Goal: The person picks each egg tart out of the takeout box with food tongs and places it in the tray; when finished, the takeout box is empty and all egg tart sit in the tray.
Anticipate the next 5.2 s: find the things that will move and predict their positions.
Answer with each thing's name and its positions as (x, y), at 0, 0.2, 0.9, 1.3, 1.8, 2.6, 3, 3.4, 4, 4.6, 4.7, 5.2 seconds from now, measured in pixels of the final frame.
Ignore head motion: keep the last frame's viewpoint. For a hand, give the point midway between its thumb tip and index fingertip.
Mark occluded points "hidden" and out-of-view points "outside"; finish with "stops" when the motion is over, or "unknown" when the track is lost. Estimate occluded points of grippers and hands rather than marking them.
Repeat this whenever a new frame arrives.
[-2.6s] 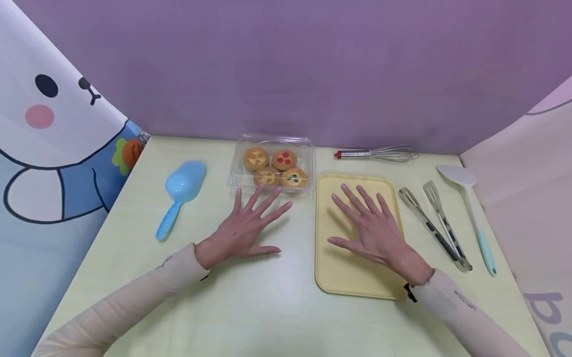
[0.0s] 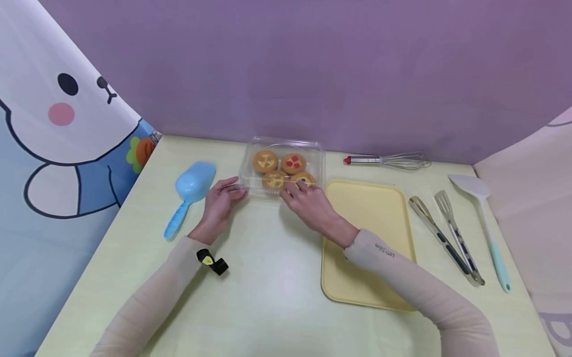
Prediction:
clear plastic takeout box: (282, 170) (281, 170) (283, 168) (283, 169) (284, 169) (281, 185) (275, 199) (274, 202) stops
egg tart with yellow wedges: (275, 180) (275, 180) (275, 180) (276, 181) (276, 182) (272, 208) (265, 227) (264, 232) stops
egg tart with yellow wedges: (265, 162) (265, 162) (265, 162) (266, 162) (266, 162) (262, 185) (255, 201) (253, 205) stops
egg tart with red berries: (294, 164) (294, 164) (294, 164) (294, 165) (293, 165) (291, 188) (286, 204) (285, 209) stops
egg tart with blueberries: (303, 181) (303, 181) (303, 183) (303, 183) (303, 185) (300, 211) (296, 229) (294, 236) stops
left hand: (239, 184) (239, 184) (237, 179) (237, 162) (242, 164) (235, 188) (228, 204) (226, 208) stops
right hand: (289, 191) (289, 190) (290, 184) (310, 169) (324, 158) (330, 149) (323, 155) (322, 159) (320, 169) (321, 170) (324, 169) (359, 176)

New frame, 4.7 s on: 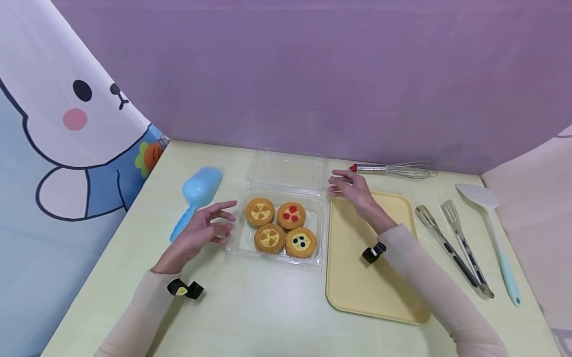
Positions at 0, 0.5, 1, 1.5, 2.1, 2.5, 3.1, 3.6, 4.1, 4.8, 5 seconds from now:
metal food tongs: (461, 251) (461, 251) (461, 251) (461, 251) (458, 248) (459, 248) (457, 244) (436, 229) (401, 218) (356, 212) (341, 212)
right hand: (330, 176) (366, 183) (424, 205) (447, 226) (449, 228) (448, 228) (447, 224) (424, 213) (382, 208) (333, 211) (320, 213)

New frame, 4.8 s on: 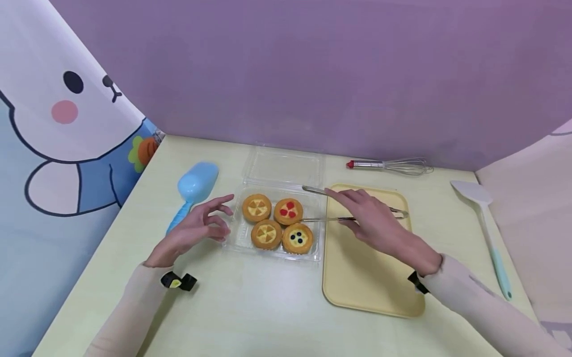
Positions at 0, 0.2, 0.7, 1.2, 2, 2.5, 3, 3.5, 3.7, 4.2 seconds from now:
metal food tongs: (354, 208) (339, 209) (312, 207) (300, 200) (290, 196) (291, 195) (290, 195) (293, 195) (298, 197) (319, 197)
egg tart with yellow wedges: (266, 235) (266, 235) (266, 235) (266, 235) (266, 235) (267, 233) (267, 233) (266, 232) (266, 231) (278, 217)
right hand: (331, 207) (317, 210) (293, 214) (285, 212) (270, 213) (271, 213) (271, 215) (275, 213) (277, 211) (301, 203)

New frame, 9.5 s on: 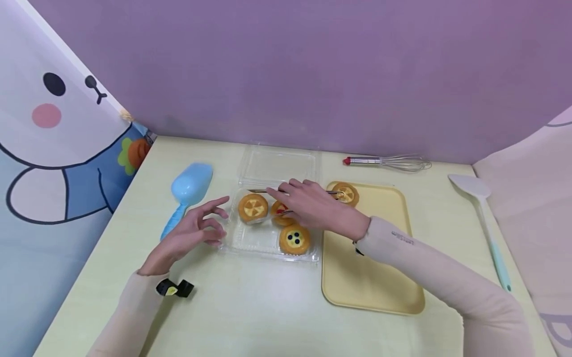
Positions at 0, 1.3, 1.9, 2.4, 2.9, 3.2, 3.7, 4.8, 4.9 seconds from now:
metal food tongs: (297, 201) (292, 218) (292, 221) (314, 212) (376, 209) (395, 219) (395, 234) stops
egg tart with yellow wedges: (253, 208) (254, 230) (254, 231) (268, 216) (323, 201) (342, 208) (344, 225) (343, 234) (343, 234)
right hand: (273, 204) (271, 220) (273, 222) (292, 213) (348, 206) (368, 214) (368, 229) (369, 234) (369, 234)

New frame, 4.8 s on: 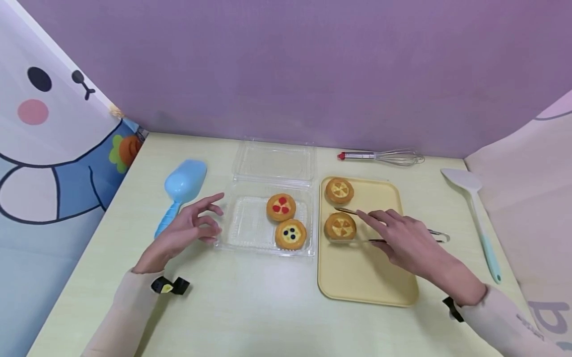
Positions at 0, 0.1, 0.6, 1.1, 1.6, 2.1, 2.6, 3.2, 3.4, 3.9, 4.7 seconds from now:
metal food tongs: (391, 230) (392, 230) (390, 226) (364, 209) (337, 204) (322, 205) (309, 208) (303, 209) (303, 209) (303, 210) (309, 207)
egg tart with red berries: (281, 207) (281, 207) (281, 207) (281, 207) (281, 207) (278, 209) (265, 214) (265, 213) (265, 213) (264, 214) (267, 209)
right hand: (364, 229) (364, 228) (362, 223) (338, 209) (312, 205) (299, 206) (286, 209) (279, 210) (278, 210) (281, 208) (286, 207)

